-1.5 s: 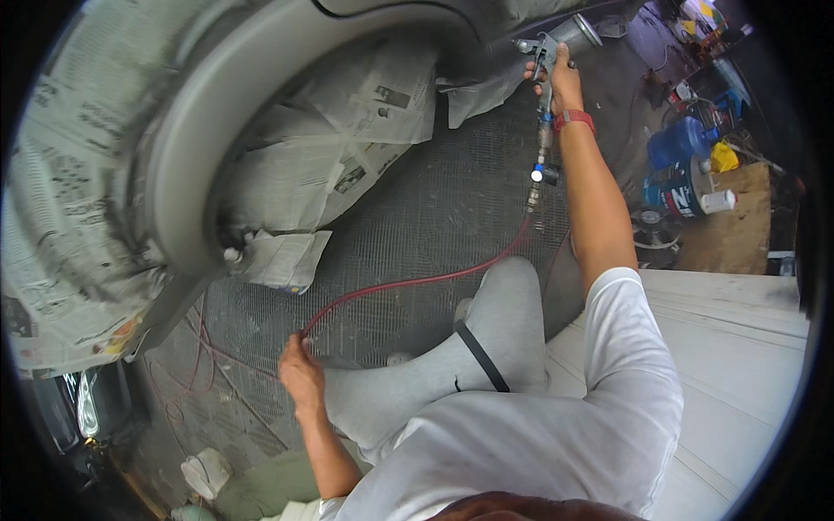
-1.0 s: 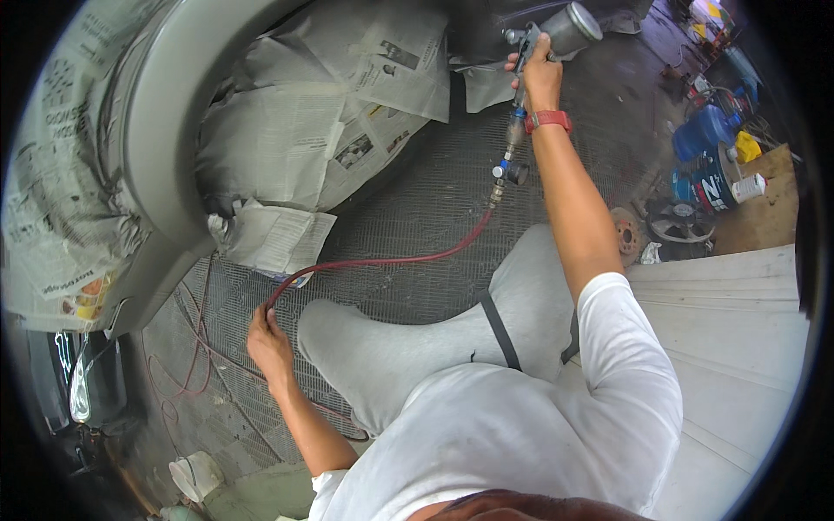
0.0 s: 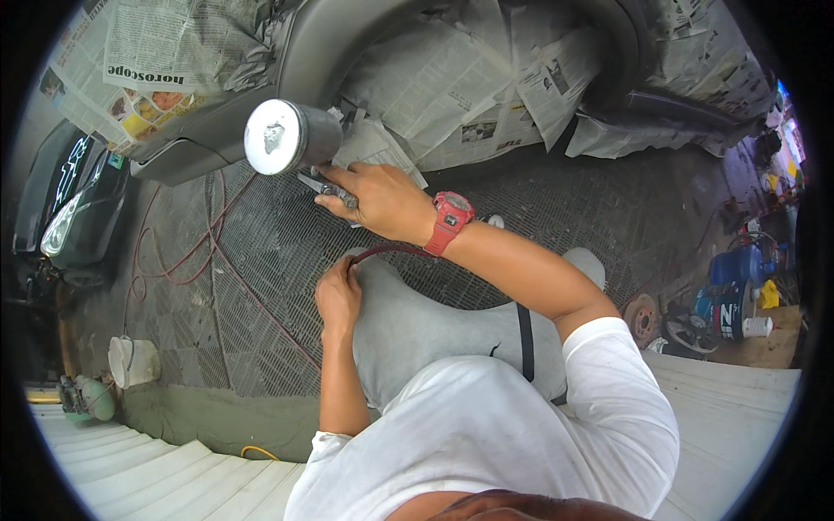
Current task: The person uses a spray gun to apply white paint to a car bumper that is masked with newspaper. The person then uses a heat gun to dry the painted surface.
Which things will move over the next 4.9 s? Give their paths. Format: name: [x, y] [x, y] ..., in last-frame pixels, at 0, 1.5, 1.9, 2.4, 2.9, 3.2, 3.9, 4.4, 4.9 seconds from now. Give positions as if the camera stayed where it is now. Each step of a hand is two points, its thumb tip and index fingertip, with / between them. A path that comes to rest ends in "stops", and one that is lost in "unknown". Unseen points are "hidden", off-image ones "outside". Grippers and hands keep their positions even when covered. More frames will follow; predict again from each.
silver spray gun with paint cup: [310, 163] [606, 147] [607, 119] [515, 79] [384, 134] [324, 164] [649, 73] [577, 6] [257, 82]
red air hose: [387, 247] [396, 194] [403, 196] [429, 212] [406, 254] [379, 269] [455, 251] [468, 247] [448, 236]
left hand: [353, 266]/[349, 257] [311, 265]/[300, 252] [327, 276]/[316, 263] [380, 262]/[375, 249] [353, 265]/[349, 258] [315, 263]/[310, 257] [357, 227]/[356, 218] [370, 221]/[370, 213] [363, 222]/[364, 214]
right hand: [323, 204]/[325, 169] [611, 139]/[599, 134] [607, 118]/[596, 110] [511, 110]/[503, 74] [392, 166]/[385, 138] [330, 197]/[334, 169] [671, 76]/[631, 75] outside/[557, 2] [242, 84]/[284, 110]

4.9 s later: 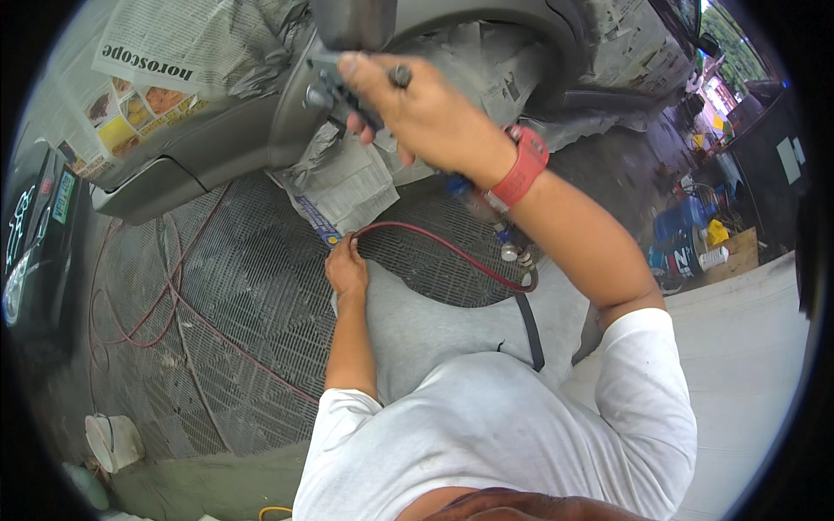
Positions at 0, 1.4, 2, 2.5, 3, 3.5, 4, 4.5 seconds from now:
silver spray gun with paint cup: [341, 68] [244, 94] [236, 163] [208, 205] [536, 113] [599, 136] [632, 52] [593, 101]
red air hose: [437, 240] [439, 219] [343, 240] [411, 247] [377, 231] [398, 261] [481, 258] [523, 214]
left hand: [352, 240]/[350, 233] [354, 243]/[350, 237] [327, 262]/[322, 257] [336, 270]/[321, 269] [314, 262]/[302, 261] [327, 305]/[330, 314] [426, 295]/[422, 304] [521, 219]/[516, 231]
right hand: [345, 62]/[350, 103] [233, 117]/[271, 113] [238, 206]/[245, 173] [219, 245]/[223, 220] [533, 119]/[521, 109] [604, 133]/[587, 132] [641, 50]/[620, 51] [599, 102]/[587, 107]

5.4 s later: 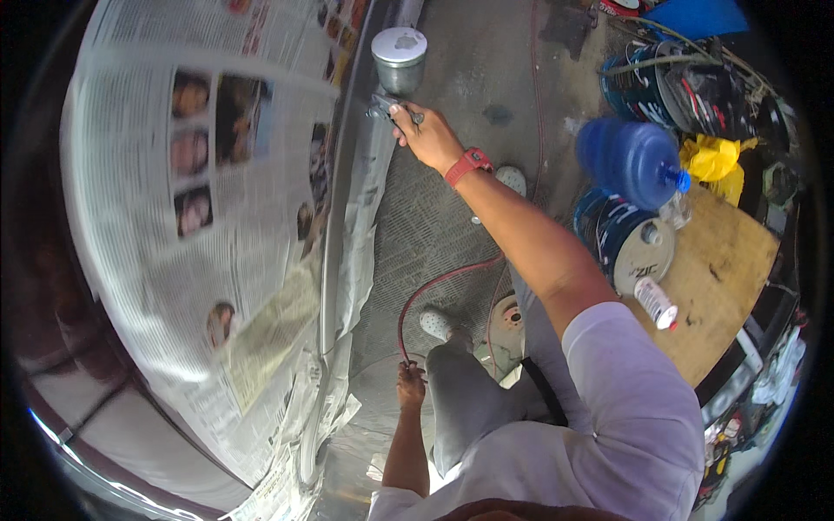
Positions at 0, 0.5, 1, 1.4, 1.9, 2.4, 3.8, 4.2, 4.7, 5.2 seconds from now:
silver spray gun with paint cup: [394, 96] outside outside outside [436, 68] [403, 262] [433, 111] outside outside outside
red air hose: [430, 283] [454, 171] [480, 60] [489, 54] [478, 210] [470, 304] [483, 236] [499, 144] [472, 51] [463, 126]
left hand: [413, 363]/[413, 363] [435, 258]/[433, 263] [470, 133]/[463, 142] [485, 126]/[474, 127] [483, 285]/[464, 281] [537, 308]/[496, 336] [532, 292]/[489, 304] [527, 227]/[488, 222] [497, 130]/[471, 119] [507, 211]/[469, 205]
right hand: [391, 108]/[390, 120] outside outside outside [444, 88]/[435, 74] [410, 282]/[399, 266] [441, 128]/[424, 108] outside outside outside

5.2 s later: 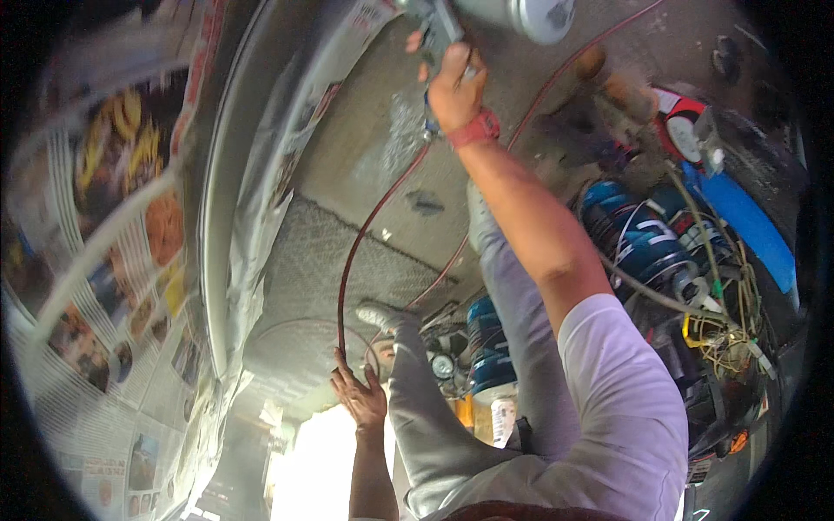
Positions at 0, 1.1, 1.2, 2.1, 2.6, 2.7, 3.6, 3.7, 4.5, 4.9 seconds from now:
silver spray gun with paint cup: [446, 18] [253, 359] [252, 358] [301, 243] [433, 16] outside hidden hidden hidden hidden
red air hose: [362, 232] [315, 373] [316, 373] [317, 329] [350, 263] [355, 246] [433, 267] [431, 220] [631, 52] hidden
left hand: [368, 368]/[334, 352] [352, 398]/[320, 395] [352, 400]/[320, 397] [340, 386]/[303, 380] [358, 379]/[316, 370] [359, 381]/[319, 371] [349, 382]/[345, 374] [350, 360]/[347, 354] [500, 121]/[466, 103] unknown
right hand: [445, 39]/[426, 23] [271, 364]/[258, 356] [268, 365]/[255, 357] [306, 267]/[293, 241] [438, 38]/[415, 21] outside unknown

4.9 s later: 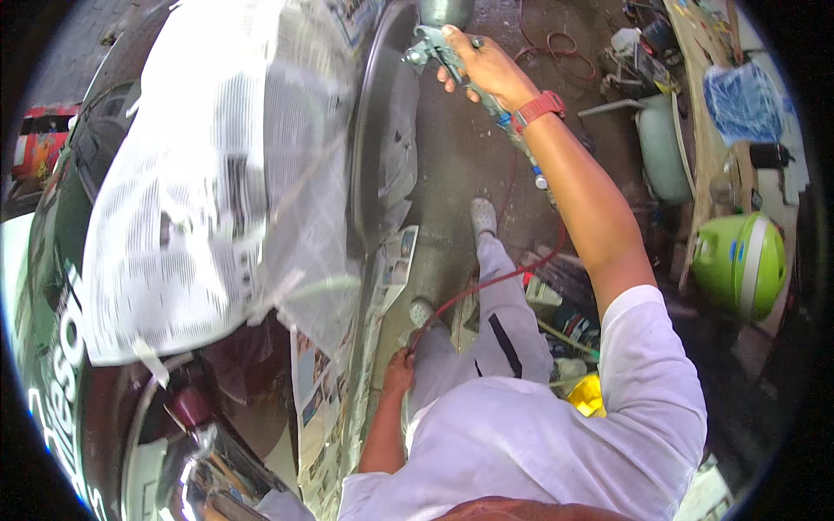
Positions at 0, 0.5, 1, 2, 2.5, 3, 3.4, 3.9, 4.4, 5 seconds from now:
silver spray gun with paint cup: [439, 40] outside outside [390, 269] [441, 94] [486, 63] [457, 121] [414, 254] [409, 258] [412, 277]
red air hose: [495, 280] [514, 222] [515, 224] [444, 325] [464, 282] [452, 251] [444, 263] [457, 293] [414, 363] [420, 349]
left hand: [412, 356]/[410, 350] [454, 322]/[448, 317] [458, 321]/[455, 318] [431, 362]/[427, 360] [432, 347]/[428, 348] [426, 342]/[424, 342] [433, 335]/[428, 336] [449, 324]/[445, 325] [395, 391]/[391, 392] [405, 379]/[401, 379]
right hand: [442, 32]/[434, 58] outside outside [409, 287]/[399, 269] [452, 109]/[440, 110] [481, 17]/[469, 30] [458, 141]/[453, 129] [435, 265]/[421, 252] [416, 274]/[412, 263] [422, 291]/[418, 279]

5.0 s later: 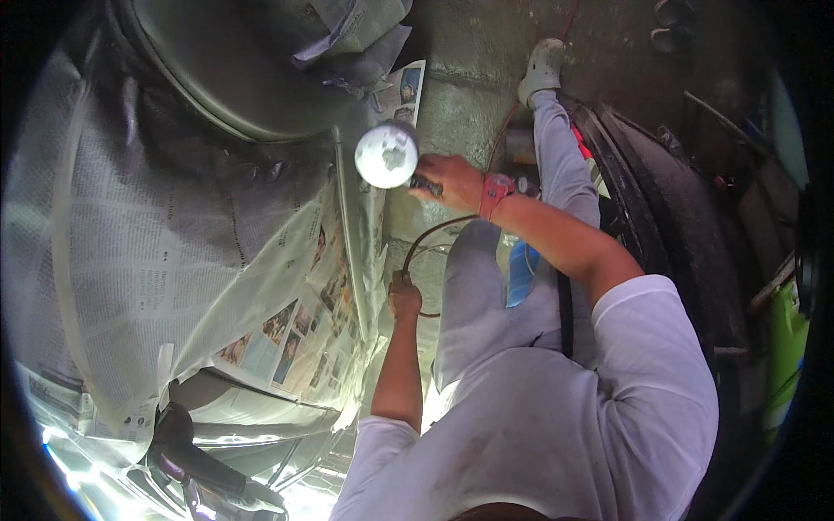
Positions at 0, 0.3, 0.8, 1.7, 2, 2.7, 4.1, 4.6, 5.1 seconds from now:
silver spray gun with paint cup: [397, 168] [414, 145] [342, 241] [403, 31] [368, 74] outside hidden hidden [181, 305]
red air hose: [427, 232] [423, 229] [401, 260] [427, 161] [461, 126] [375, 142] [536, 140] [569, 105] [509, 209]
left hand: [406, 275]/[404, 271] [401, 280]/[398, 276] [395, 289]/[392, 283] [418, 246]/[410, 238] [458, 185]/[453, 180] [396, 231]/[390, 228] [415, 294]/[407, 278] [433, 290]/[425, 268] [448, 295]/[443, 281]
right hand: [413, 190]/[407, 170] [416, 175]/[413, 151] [370, 274]/[364, 234] [421, 58]/[405, 25] [416, 89]/[390, 74] outside unknown

